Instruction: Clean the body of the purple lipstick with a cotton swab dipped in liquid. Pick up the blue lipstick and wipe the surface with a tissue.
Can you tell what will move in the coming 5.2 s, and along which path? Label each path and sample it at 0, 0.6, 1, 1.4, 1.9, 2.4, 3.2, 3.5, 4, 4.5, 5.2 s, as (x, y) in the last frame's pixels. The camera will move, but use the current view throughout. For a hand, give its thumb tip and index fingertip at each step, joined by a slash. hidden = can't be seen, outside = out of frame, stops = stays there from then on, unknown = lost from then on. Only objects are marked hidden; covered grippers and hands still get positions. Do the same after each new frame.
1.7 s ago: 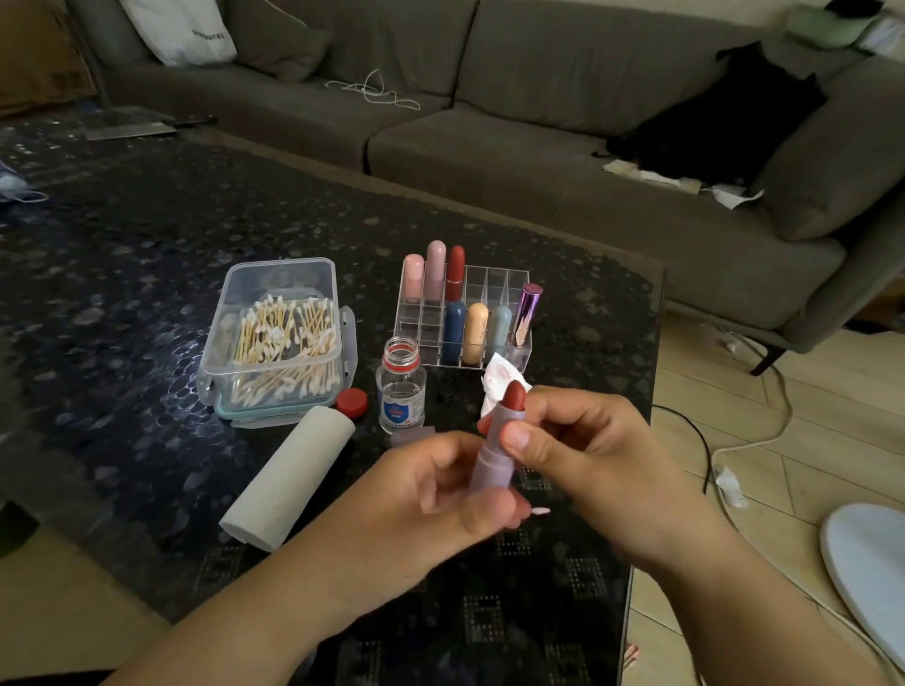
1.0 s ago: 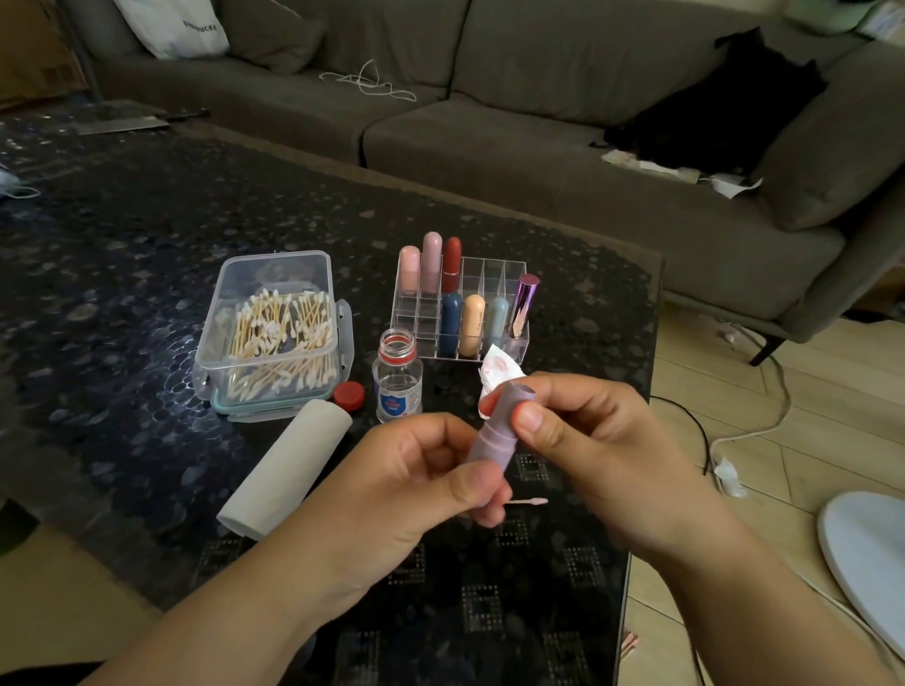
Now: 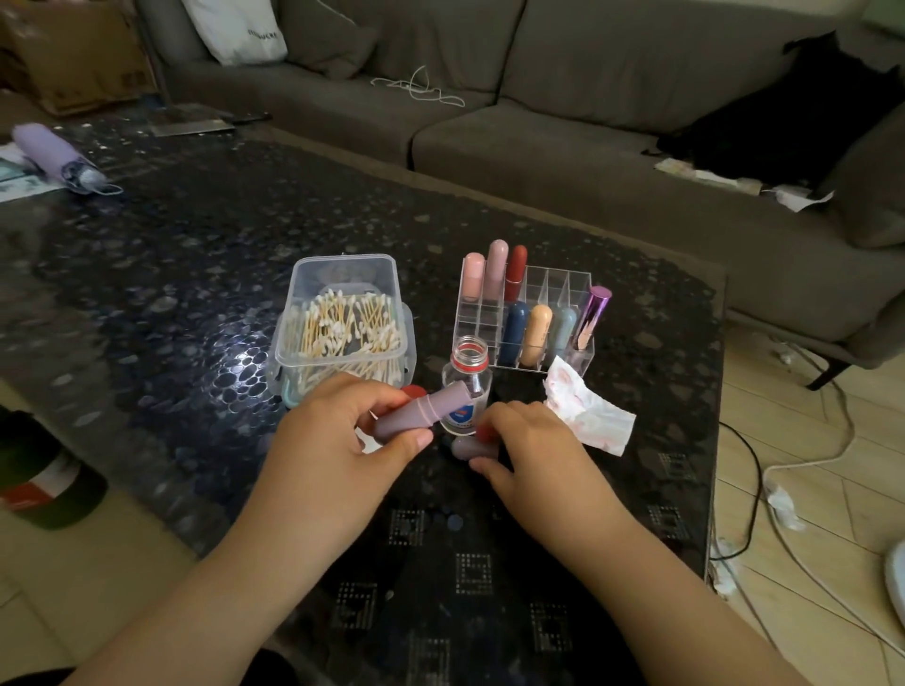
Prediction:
lavender lipstick body: (420, 412) (490, 423) (517, 426) (586, 325) (542, 262) (538, 287) (545, 284) stops
lavender lipstick cap: (474, 447) (594, 389) (591, 411) (661, 284) (557, 227) (543, 252) stops
dark blue lipstick body: (511, 348) (511, 348) (511, 348) (511, 348) (511, 348) (511, 348) (535, 327) (524, 452) (529, 432) (525, 399) (566, 413)
dark blue lipstick cap: (518, 317) (518, 317) (518, 317) (518, 317) (518, 317) (518, 317) (565, 289) (574, 426) (637, 382) (548, 469) hidden
left hand: (427, 437)/(429, 411) (498, 447)/(497, 413) (553, 440)/(555, 415) (535, 350)/(526, 310) (498, 255)/(493, 244) (483, 276)/(477, 269) (510, 339)/(510, 317) (565, 459)/(561, 430) (541, 452)/(546, 445) (521, 420)/(541, 417) (605, 459)/(573, 420)
right hand: (464, 444)/(465, 414) (578, 401)/(578, 365) (579, 426)/(581, 393) (630, 300)/(644, 276) (549, 234)/(551, 214) (537, 254)/(538, 227) (549, 288)/(553, 267) (565, 429)/(574, 416) (642, 366)/(631, 386) (537, 460)/(531, 416) (605, 396)/(573, 389)

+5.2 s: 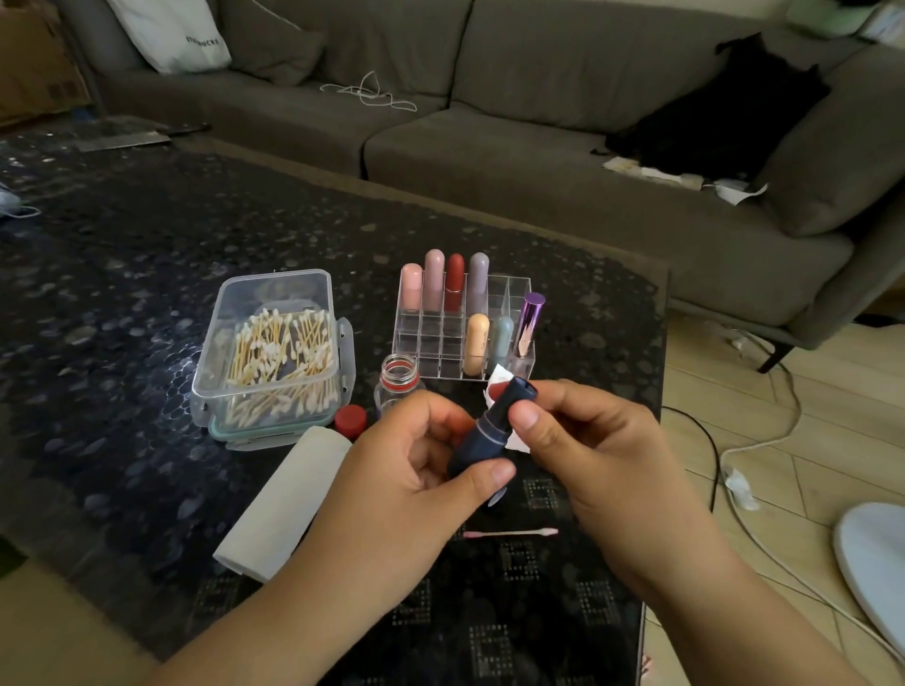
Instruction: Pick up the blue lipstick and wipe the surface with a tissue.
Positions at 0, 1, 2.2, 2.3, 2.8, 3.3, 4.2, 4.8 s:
dark blue lipstick body: (489, 430) (515, 428) (505, 421) (515, 426) (490, 424) (500, 415) (473, 405) (481, 396)
stained white tissue: (509, 410) (509, 410) (509, 410) (509, 410) (509, 410) (509, 410) (509, 410) (523, 422)
left hand: (520, 478)/(491, 438) (509, 435)/(549, 464) (537, 451)/(521, 467) (520, 441)/(536, 467) (526, 474)/(492, 454) (529, 449)/(511, 434) (475, 434)/(486, 429) (489, 432)/(500, 419)
right hand: (513, 415)/(484, 409) (547, 394)/(497, 398) (521, 387)/(491, 411) (532, 384)/(494, 406) (515, 405)/(485, 401) (511, 380)/(490, 393) (559, 409)/(576, 384) (534, 419)/(534, 424)

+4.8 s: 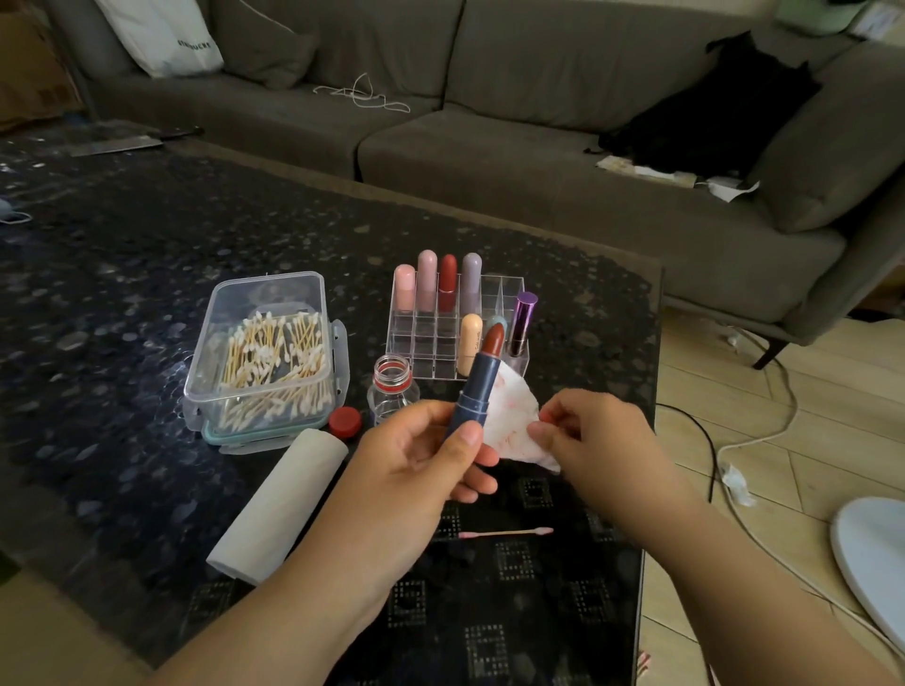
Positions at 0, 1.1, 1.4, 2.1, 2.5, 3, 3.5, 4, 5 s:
dark blue lipstick body: (474, 396) (519, 413) (520, 416) (536, 417) (530, 399) (533, 397) (537, 392) (535, 392) (525, 393)
stained white tissue: (516, 421) (578, 396) (560, 390) hidden hidden hidden hidden hidden hidden
left hand: (481, 431)/(493, 419) (545, 448)/(542, 447) (544, 447)/(541, 442) (516, 432)/(537, 447) (537, 447)/(514, 424) (542, 460)/(527, 425) (536, 449)/(524, 423) (532, 440)/(518, 410) (537, 444)/(520, 421)
right hand: (528, 418)/(528, 424) (542, 401)/(496, 400) (538, 390)/(493, 405) (555, 385)/(513, 422) (570, 395)/(519, 403) (565, 389)/(503, 391) (570, 389)/(506, 378) (555, 395)/(496, 380) (546, 397)/(493, 388)

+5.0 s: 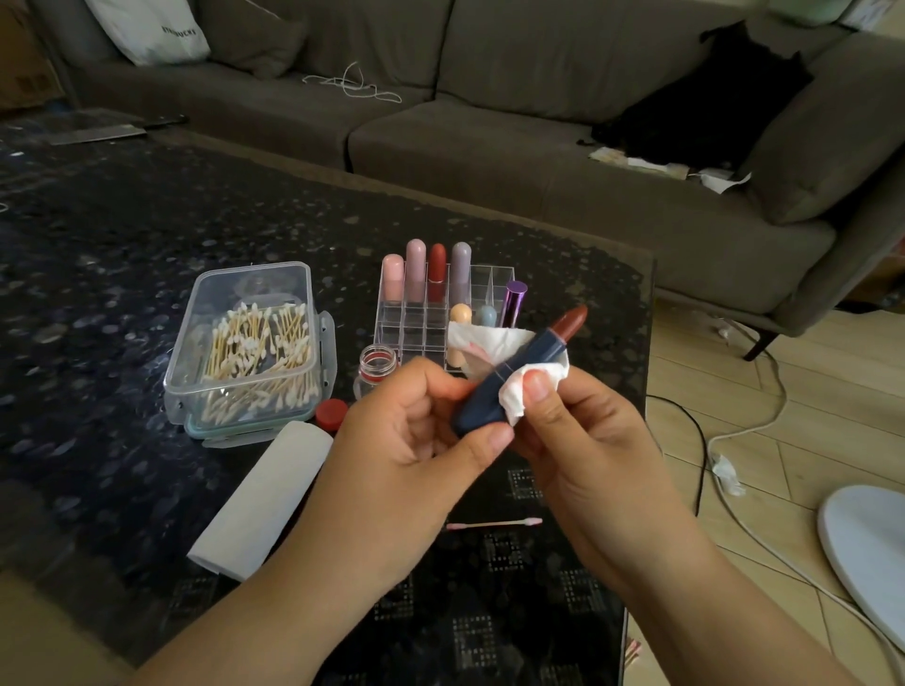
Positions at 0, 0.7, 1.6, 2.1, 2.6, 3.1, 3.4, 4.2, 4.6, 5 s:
dark blue lipstick body: (509, 380) (507, 394) (493, 435) (490, 432) (483, 425) stops
dark blue lipstick cap: (288, 572) (288, 572) (288, 572) (288, 572) (288, 572) (288, 572) (288, 572) (288, 572) (264, 636) (292, 558)
stained white tissue: (509, 364) (537, 405) (579, 415) (594, 411) (604, 408) (517, 504) (475, 494) (489, 498) (446, 527) (426, 532)
left hand: (522, 433)/(505, 409) (498, 436)/(508, 419) (495, 452)/(483, 434) (492, 451)/(480, 431) (487, 455)/(473, 414) (379, 500)/(391, 454) (410, 487)/(409, 451) (308, 499)/(350, 496) (293, 609)/(327, 592) (345, 545)/(360, 504)
right hand: (531, 384)/(478, 376) (519, 401)/(512, 404) (593, 439)/(578, 410) (604, 438)/(590, 410) (629, 440)/(598, 407) (534, 503)/(515, 496) (493, 495)/(464, 486) (501, 484)/(485, 470) (458, 515)/(438, 495) (444, 515)/(445, 497)

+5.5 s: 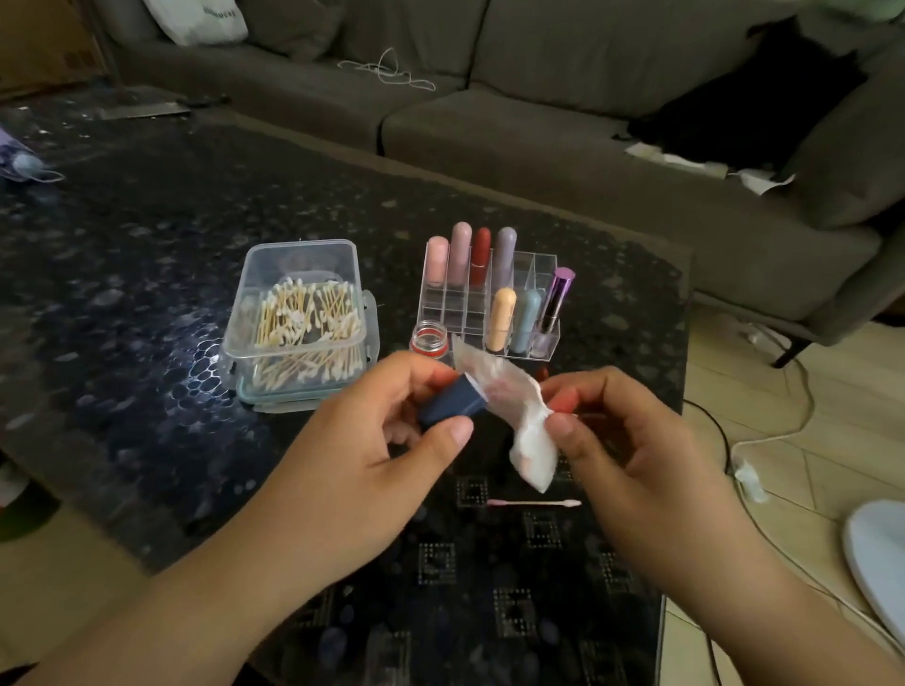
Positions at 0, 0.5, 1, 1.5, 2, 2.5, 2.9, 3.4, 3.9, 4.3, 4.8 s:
dark blue lipstick cap: (454, 403) (534, 453) (515, 439) (517, 439) (504, 436) (512, 453) (520, 466) stops
stained white tissue: (518, 410) (569, 453) (537, 431) (533, 478) (598, 439) (570, 481) (563, 505) (546, 519) (546, 514) (549, 507) (556, 504)
left hand: (481, 424)/(488, 386) (552, 484)/(562, 444) (540, 468)/(540, 421) (535, 469)/(547, 435) (516, 462)/(538, 423) (525, 466)/(556, 443) (542, 488)/(562, 457) (544, 486)/(524, 457) (523, 485)/(530, 447) (523, 481)/(519, 447) (534, 424)/(527, 459)
right hand: (540, 419)/(539, 425) (587, 421)/(566, 413) (553, 460)/(545, 444) (560, 439)/(548, 432) (593, 417)/(592, 424) (550, 453)/(526, 448) (557, 475)/(532, 483) (535, 463)/(544, 496) (535, 464)/(536, 481) (540, 460)/(542, 476) (540, 463)/(544, 477)

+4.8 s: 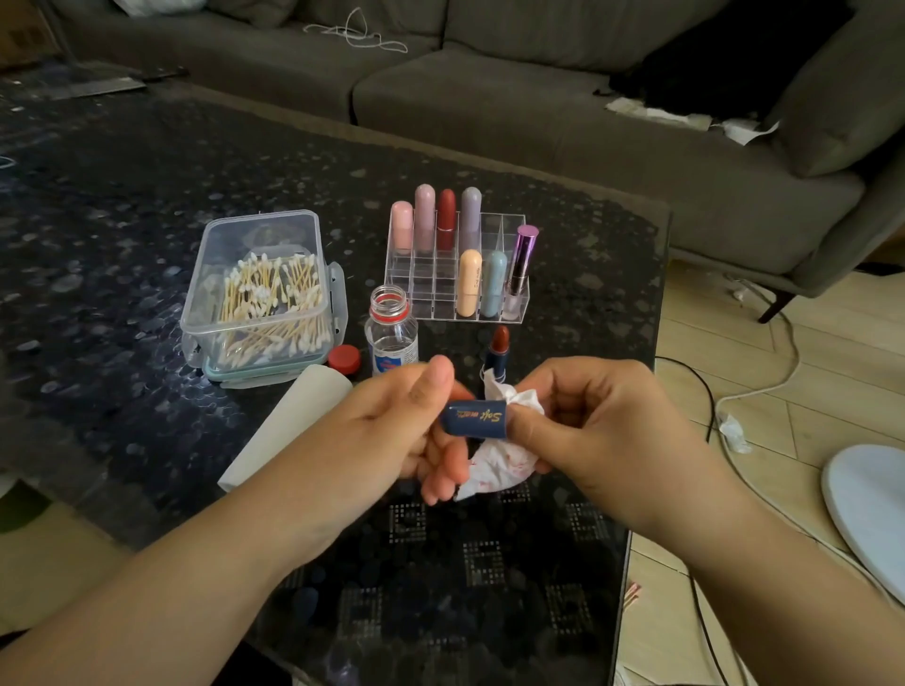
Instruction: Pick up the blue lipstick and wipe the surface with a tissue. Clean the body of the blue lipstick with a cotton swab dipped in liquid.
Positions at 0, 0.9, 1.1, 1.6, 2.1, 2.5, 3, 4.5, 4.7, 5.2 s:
dark blue lipstick cap: (474, 419) (468, 423) (422, 409) (433, 417) (424, 398) stops
stained white tissue: (503, 453) (497, 463) (560, 400) (551, 370) (543, 376) stops
clean white-tipped cotton swab: hidden hidden hidden hidden hidden hidden hidden (291, 148) (417, 168) (513, 273)
left hand: (480, 377)/(484, 414) (480, 435)/(465, 410) (434, 423)/(450, 388) (444, 420)/(444, 398) (378, 395)/(372, 368) (204, 314)/(186, 298) (158, 278)/(161, 270) (217, 244)/(223, 237) (323, 268)/(324, 259) (403, 347)/(381, 288)
right hand: (492, 416)/(498, 430) (486, 419)/(494, 435) (547, 384)/(548, 387) (556, 398)/(531, 384) (492, 332)/(471, 290) (264, 271)/(260, 263) (268, 274)/(281, 260) (295, 195)/(288, 195) (378, 224)/(378, 203) (499, 289)/(492, 284)

